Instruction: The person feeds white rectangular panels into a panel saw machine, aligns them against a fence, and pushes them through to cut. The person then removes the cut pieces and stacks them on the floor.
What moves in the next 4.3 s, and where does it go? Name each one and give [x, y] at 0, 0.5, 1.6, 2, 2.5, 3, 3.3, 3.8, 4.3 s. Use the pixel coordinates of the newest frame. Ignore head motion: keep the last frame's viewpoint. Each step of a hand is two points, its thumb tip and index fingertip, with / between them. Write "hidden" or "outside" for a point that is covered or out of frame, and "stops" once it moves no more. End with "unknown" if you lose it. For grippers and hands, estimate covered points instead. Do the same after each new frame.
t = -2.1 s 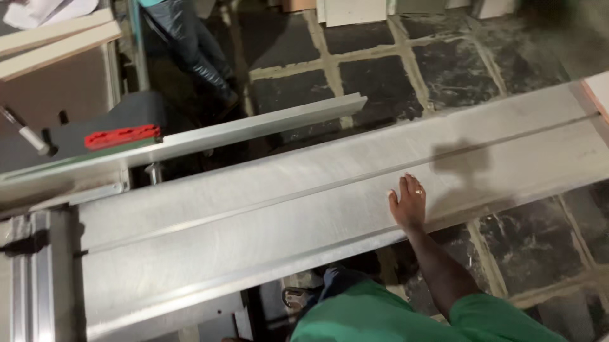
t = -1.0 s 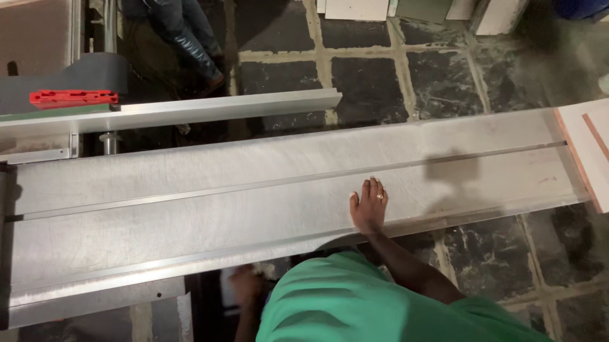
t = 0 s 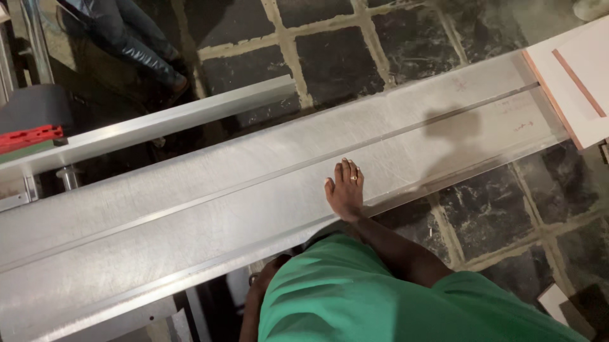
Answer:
left hand: [293, 262]/[294, 255] [255, 281]/[259, 278] outside outside outside outside outside outside outside
right hand: [328, 181]/[339, 165] [329, 180]/[339, 165] [305, 174]/[305, 166] stops

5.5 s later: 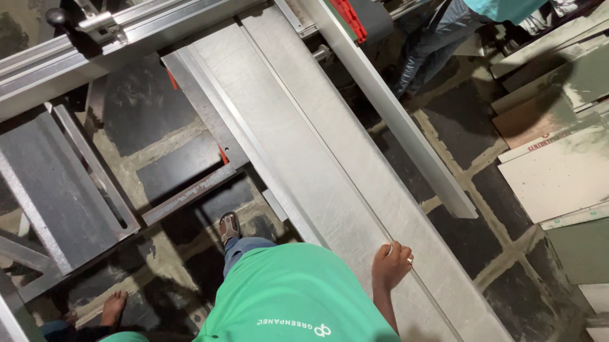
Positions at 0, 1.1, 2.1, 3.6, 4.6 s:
left hand: [138, 284]/[141, 270] outside outside outside outside
right hand: [389, 245]/[392, 245] [367, 213]/[348, 206] [363, 214]/[346, 210] [362, 219]/[343, 213] [364, 222]/[344, 212]

